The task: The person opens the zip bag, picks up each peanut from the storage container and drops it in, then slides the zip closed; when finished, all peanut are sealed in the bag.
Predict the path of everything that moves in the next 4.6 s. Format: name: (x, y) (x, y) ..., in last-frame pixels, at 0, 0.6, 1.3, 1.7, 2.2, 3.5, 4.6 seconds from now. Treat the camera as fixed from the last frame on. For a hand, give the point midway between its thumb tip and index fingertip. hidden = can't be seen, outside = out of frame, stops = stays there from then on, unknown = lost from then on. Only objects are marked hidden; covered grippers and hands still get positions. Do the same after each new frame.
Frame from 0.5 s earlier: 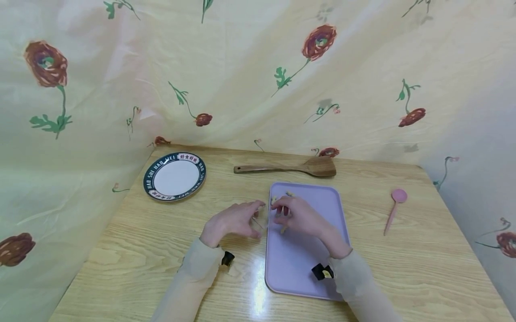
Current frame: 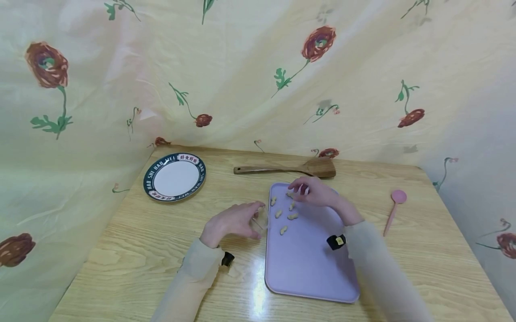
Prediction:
peanut in shell: (289, 195) (290, 195) (291, 195) (295, 194) (292, 198) (267, 215) hidden
right hand: (301, 194) (298, 196) (298, 196) (302, 196) (300, 201) (277, 221) (281, 220)

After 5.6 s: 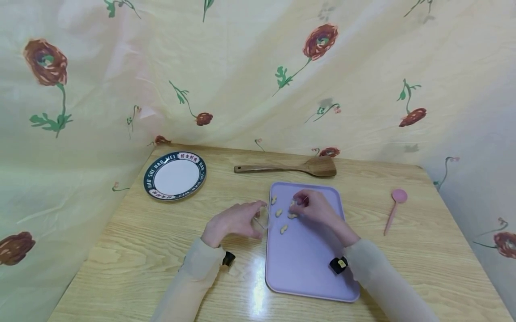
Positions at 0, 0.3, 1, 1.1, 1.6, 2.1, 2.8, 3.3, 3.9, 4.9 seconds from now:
peanut in shell: (293, 204) (292, 204) (292, 204) (292, 204) (293, 203) (284, 204) (266, 213) hidden hidden hidden
right hand: (301, 204) (300, 206) (299, 206) (299, 206) (300, 205) (291, 206) (278, 217) (278, 217) (295, 206) (301, 216)

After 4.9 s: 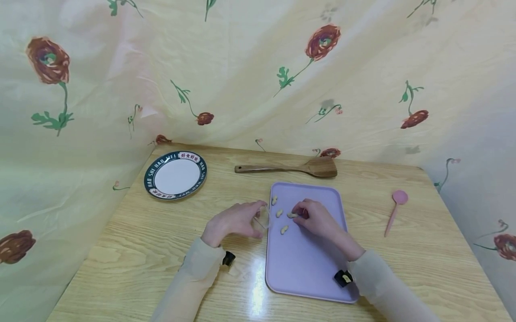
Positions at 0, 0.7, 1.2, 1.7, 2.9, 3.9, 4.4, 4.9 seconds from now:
peanut in shell: (292, 216) (292, 215) (286, 210) (276, 217) hidden hidden hidden hidden
right hand: (302, 217) (301, 217) (297, 211) (284, 217) (280, 219) (286, 199) (283, 201) (282, 202)

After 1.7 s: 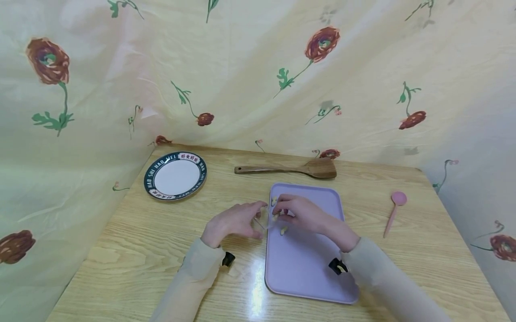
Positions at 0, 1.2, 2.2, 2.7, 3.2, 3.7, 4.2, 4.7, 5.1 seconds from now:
right hand: (284, 218) (280, 220) (286, 200) (282, 202) (281, 202) (280, 203) (282, 202) (285, 204) (281, 213)

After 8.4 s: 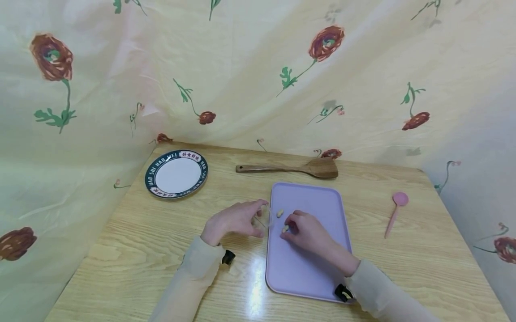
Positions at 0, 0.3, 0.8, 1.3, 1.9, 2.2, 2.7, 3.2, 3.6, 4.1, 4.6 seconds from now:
peanut in shell: (285, 229) (286, 229) (285, 220) (276, 215) (266, 215) hidden hidden hidden hidden hidden hidden
right hand: (291, 232) (292, 232) (291, 223) (282, 216) (278, 218) (278, 218) (279, 217) (288, 205) (290, 211) (286, 215) (287, 216)

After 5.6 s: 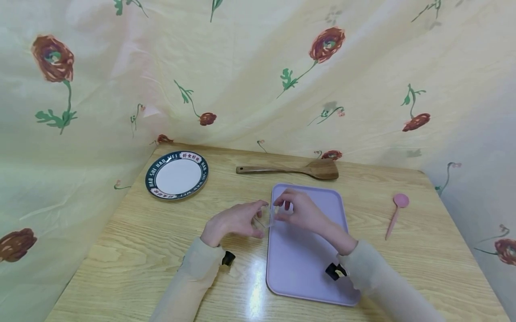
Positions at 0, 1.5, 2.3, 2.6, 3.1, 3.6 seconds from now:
left hand: (275, 220) (275, 220) (276, 214) (277, 212) (277, 209) (273, 204)
right hand: (283, 212) (281, 215) (279, 228) (273, 228) (273, 224) (275, 217)

